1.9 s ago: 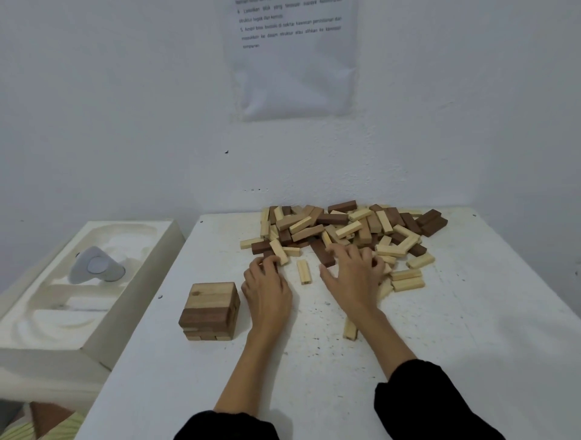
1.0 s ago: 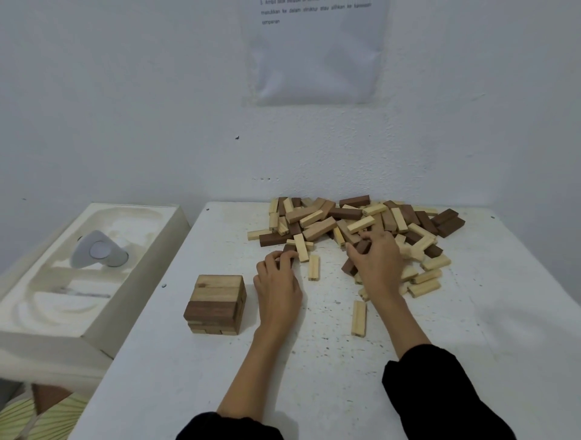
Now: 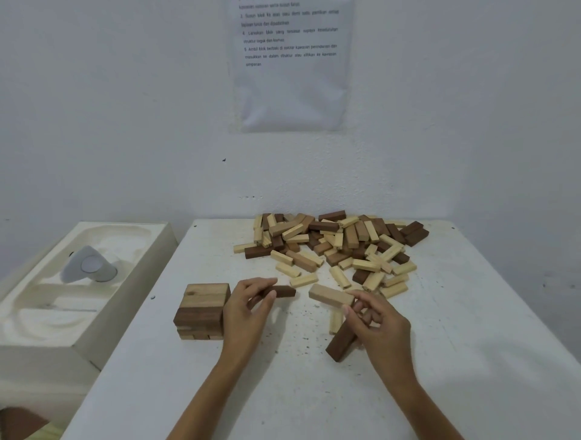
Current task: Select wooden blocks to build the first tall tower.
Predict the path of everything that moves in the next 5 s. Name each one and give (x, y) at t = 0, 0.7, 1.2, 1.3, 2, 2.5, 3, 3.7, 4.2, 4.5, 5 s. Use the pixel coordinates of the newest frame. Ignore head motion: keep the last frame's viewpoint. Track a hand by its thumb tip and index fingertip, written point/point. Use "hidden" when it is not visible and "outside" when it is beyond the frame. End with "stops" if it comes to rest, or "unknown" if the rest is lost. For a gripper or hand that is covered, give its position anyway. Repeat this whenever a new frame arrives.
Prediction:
dark brown wooden block: (279, 291) (274, 367) (275, 369) (276, 368) (290, 373) (292, 371) (290, 370) (283, 359) (229, 321) (193, 299) (183, 294)
light tan wooden block: (331, 297) (310, 364) (309, 359) (306, 360) (307, 372) (307, 372) (306, 371) (301, 361) (247, 321) (209, 299) (199, 293)
dark brown wooden block: (344, 338) (340, 419) (324, 431) (324, 431) (342, 413) (321, 397) (316, 391) (311, 374) (250, 332) (213, 305) (205, 295)
left hand: (272, 292)/(276, 277) (282, 400)/(280, 355) (271, 398)/(285, 318) (274, 396)/(287, 322) (301, 408)/(305, 339) (302, 403)/(304, 343) (303, 405)/(306, 343) (299, 397)/(300, 331) (243, 350)/(250, 295) (204, 326)/(215, 279) (188, 316)/(203, 276)
right hand: (344, 306)/(349, 291) (325, 358)/(317, 341) (298, 361)/(310, 328) (304, 360)/(307, 324) (347, 424)/(328, 350) (321, 412)/(315, 342) (313, 409)/(310, 340) (305, 395)/(303, 330) (249, 351)/(254, 293) (208, 325)/(220, 273) (200, 314)/(210, 272)

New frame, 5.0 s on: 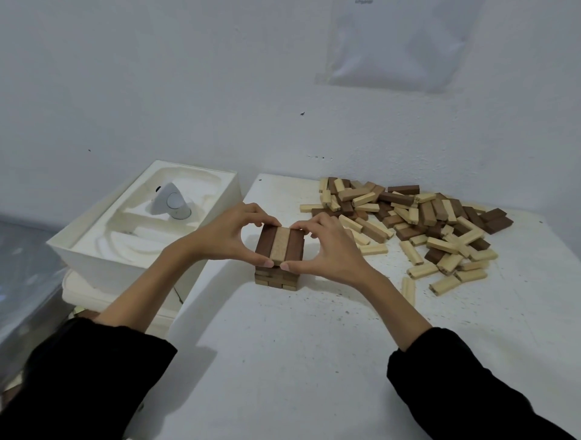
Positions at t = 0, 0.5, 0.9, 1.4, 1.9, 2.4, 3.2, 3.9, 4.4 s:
dark brown wooden block: hidden hidden hidden hidden hidden hidden (445, 252) (445, 235) (437, 232)
left hand: (274, 263)/(284, 229) (276, 267)/(285, 231) (275, 268)/(283, 231) (279, 249)/(286, 220) (343, 243)/(349, 232) (386, 263)/(396, 249) (356, 239)/(373, 224) (363, 239)/(373, 222) (365, 237)/(372, 224)
right hand: (281, 264)/(289, 225) (281, 265)/(289, 226) (280, 266)/(290, 225) (320, 229)/(307, 226) (378, 255)/(362, 246) (436, 279)/(437, 263) (440, 251)/(453, 249) (432, 237)/(447, 221) (422, 227)/(441, 222)

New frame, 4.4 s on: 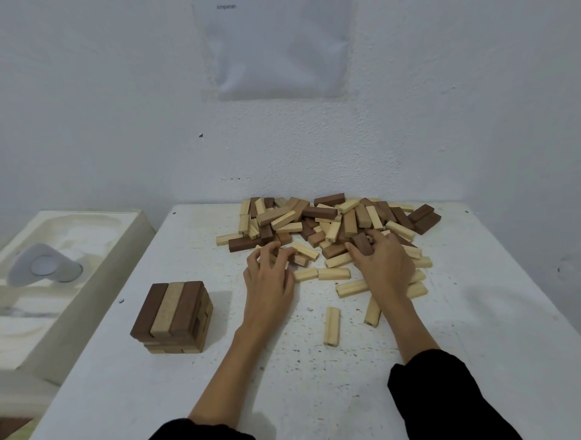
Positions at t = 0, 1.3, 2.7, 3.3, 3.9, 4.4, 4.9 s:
light brown wooden block: (296, 259) (297, 266) (293, 417) (297, 397) (296, 398) (297, 386) (311, 385)
reddish brown wooden block: (336, 249) (338, 259) (318, 400) (316, 402) (315, 404) (315, 392) (330, 401)
dark brown wooden block: (363, 244) (373, 265) (360, 407) (337, 403) (336, 408) (336, 407) (339, 432)
left hand: (286, 265)/(293, 247) (287, 260)/(292, 253) outside/(313, 360) outside/(315, 344) (317, 398)/(312, 356) (318, 437)/(335, 430) (304, 424)/(315, 419)
right hand: (347, 241)/(367, 231) (346, 258)/(361, 241) outside/(348, 359) outside/(330, 351) (368, 379)/(356, 346) (342, 358)/(300, 346) (364, 387)/(326, 360)

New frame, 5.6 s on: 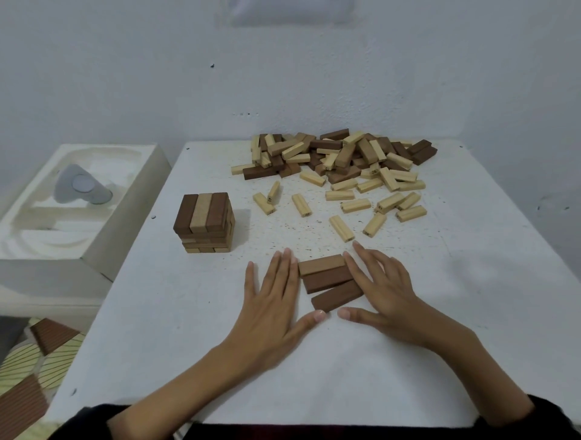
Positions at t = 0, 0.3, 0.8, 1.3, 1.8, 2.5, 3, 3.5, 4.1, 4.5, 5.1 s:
light brown wooden block: (321, 265) (322, 264) (322, 264) (323, 262) (322, 264) (320, 264) (323, 263) (320, 263) (226, 188) (199, 180) (200, 187)
reddish brown wooden block: (327, 279) (325, 279) (325, 279) (324, 277) (323, 276) (322, 277) (324, 277) (321, 277) (225, 200) (200, 191) (199, 197)
dark brown wooden block: (337, 296) (331, 296) (331, 296) (331, 296) (325, 293) (324, 294) (324, 294) (322, 295) (224, 216) (197, 205) (196, 210)
left hand: (323, 313)/(294, 251) (327, 316)/(299, 242) (319, 312)/(292, 238) (323, 313)/(298, 247) (317, 302)/(312, 249) (315, 315)/(299, 251) (315, 316)/(301, 240) (310, 306)/(311, 254) (206, 227)/(216, 184) (183, 213)/(191, 179) (185, 213)/(195, 180)
right hand: (353, 316)/(355, 245) (342, 318)/(346, 242) (351, 323)/(360, 245) (336, 318)/(351, 246) (333, 307)/(330, 251) (348, 334)/(353, 256) (344, 317)/(344, 245) (338, 309)/(337, 259) (242, 230)/(247, 180) (215, 215)/(219, 174) (207, 212)/(214, 176)

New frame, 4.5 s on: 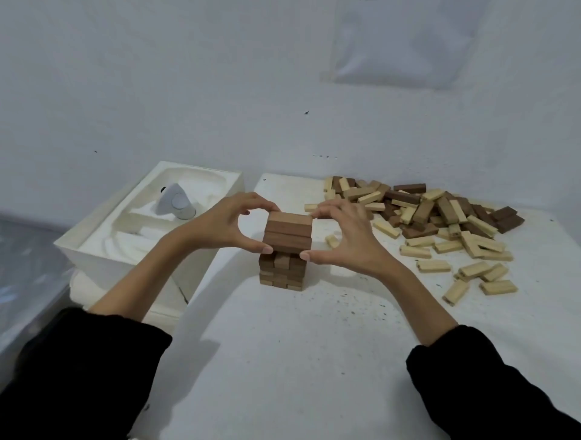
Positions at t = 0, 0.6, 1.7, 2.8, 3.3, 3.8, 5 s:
light brown wooden block: (290, 218) (290, 225) (289, 228) (288, 229) (287, 228) hidden (285, 230)
left hand: (275, 248)/(283, 215) (277, 249)/(285, 216) (273, 263)/(281, 216) (279, 264)/(286, 214) (279, 264)/(284, 222) (338, 225)/(341, 194) (457, 217)/(446, 208)
right hand: (300, 254)/(307, 215) (294, 250)/(303, 215) (288, 263)/(301, 210) (287, 265)/(302, 215) (287, 266)/(302, 218) (383, 242)/(389, 213) (512, 222)/(522, 210)

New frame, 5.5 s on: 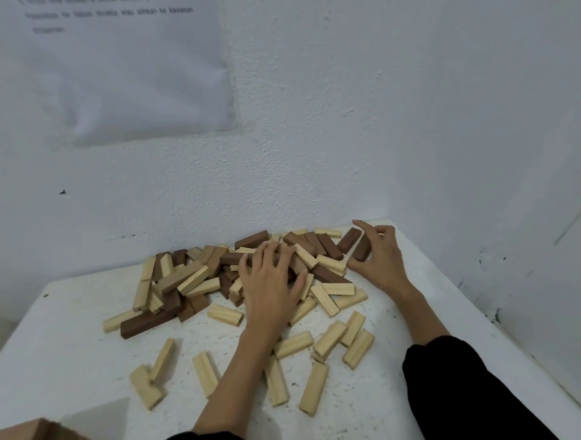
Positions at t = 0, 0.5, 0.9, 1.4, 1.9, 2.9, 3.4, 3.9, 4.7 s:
tan wooden block: hidden (299, 263) (299, 264) (303, 269) outside outside outside outside outside
dark brown wooden block: (349, 239) (349, 242) (354, 244) (362, 257) outside outside outside outside outside
dark brown wooden block: (363, 247) (358, 248) (366, 246) (378, 266) outside outside outside outside outside
left hand: (302, 267)/(289, 252) (308, 267)/(287, 249) (311, 268)/(288, 248) (317, 277)/(296, 248) outside outside outside outside outside
right hand: (347, 259)/(353, 221) (342, 256)/(342, 236) (341, 257)/(343, 243) (346, 269)/(353, 251) outside/(279, 428) outside outside outside outside

